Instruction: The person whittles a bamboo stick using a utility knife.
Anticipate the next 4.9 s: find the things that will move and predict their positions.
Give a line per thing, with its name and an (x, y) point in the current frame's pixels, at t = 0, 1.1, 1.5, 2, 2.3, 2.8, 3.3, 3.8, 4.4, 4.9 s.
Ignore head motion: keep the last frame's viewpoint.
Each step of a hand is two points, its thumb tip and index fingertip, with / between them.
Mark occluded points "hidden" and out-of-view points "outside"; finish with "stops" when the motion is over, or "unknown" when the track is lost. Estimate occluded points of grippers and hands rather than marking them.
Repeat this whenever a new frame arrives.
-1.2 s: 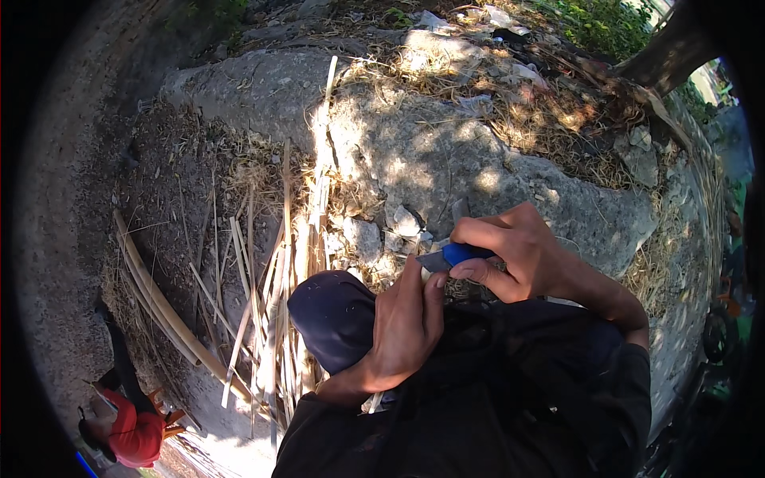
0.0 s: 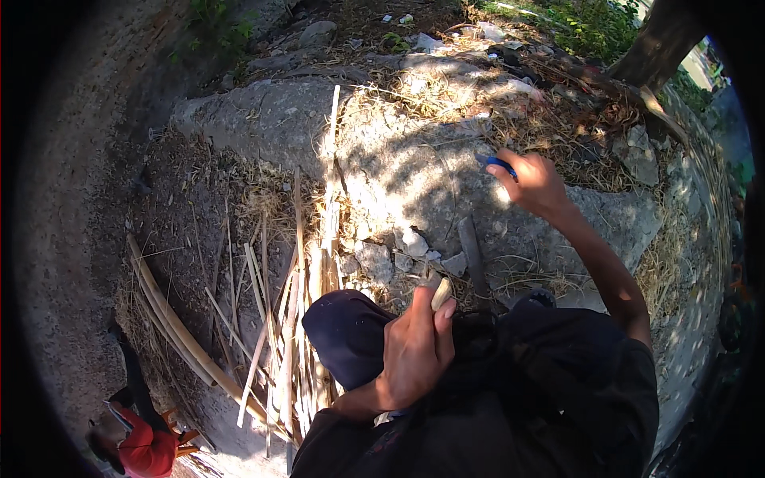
blue-handled utility knife: (500, 166) (460, 281) (456, 274) (493, 190) (455, 264) (453, 264) (468, 247) (452, 284) (492, 189) (463, 277)
pale bamboo stick: (430, 313) (411, 342) (417, 343) (413, 342) (408, 341) (413, 344) (414, 333) (420, 337) (443, 343) (424, 343)
left hand: (441, 288)/(432, 287) (440, 308)/(434, 330) (453, 305)/(440, 327) (450, 303)/(434, 330) (440, 293)/(431, 319) (447, 291)/(441, 314) (445, 287)/(448, 314) (443, 296)/(456, 305) (465, 302)/(464, 323) (455, 304)/(455, 296)
right hand: (495, 177)/(503, 176) (458, 308)/(462, 273) (450, 297)/(454, 264) (479, 206)/(488, 191) (452, 285)/(454, 256) (452, 281)/(458, 254) (462, 265)/(467, 243) (449, 305)/(454, 274) (482, 203)/(491, 195) (462, 300)/(463, 275)

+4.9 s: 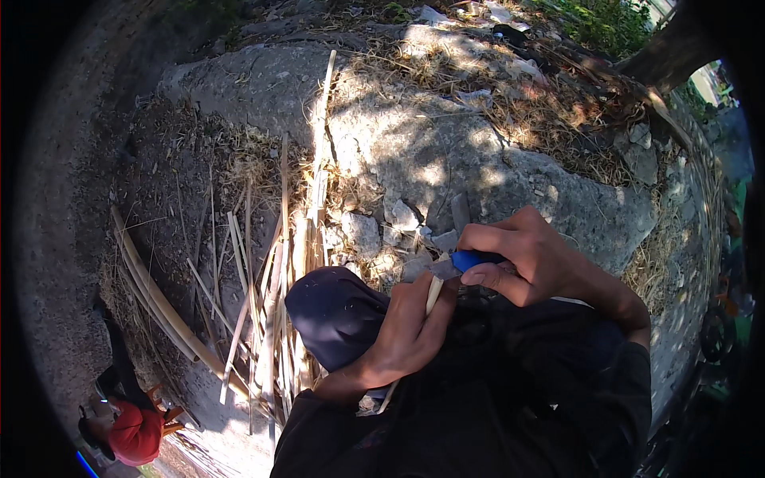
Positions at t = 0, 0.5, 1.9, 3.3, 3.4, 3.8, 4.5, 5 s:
blue-handled utility knife: (466, 261) (473, 243) (468, 247) (468, 274) (468, 271) (475, 199) (464, 265) (467, 266)
left hand: (454, 289)/(455, 280) (458, 288)/(462, 280) (454, 280)/(461, 305) (453, 295)/(448, 258) (450, 293)/(444, 257) (460, 307)/(454, 286) (451, 293)/(444, 259) (448, 292)/(438, 261)
right hand: (464, 287)/(466, 258) (467, 274)/(468, 251) (469, 269)/(468, 252) (464, 299)/(473, 270) (461, 296)/(473, 267) (472, 212)/(484, 194) (461, 292)/(467, 265) (463, 290)/(467, 264)

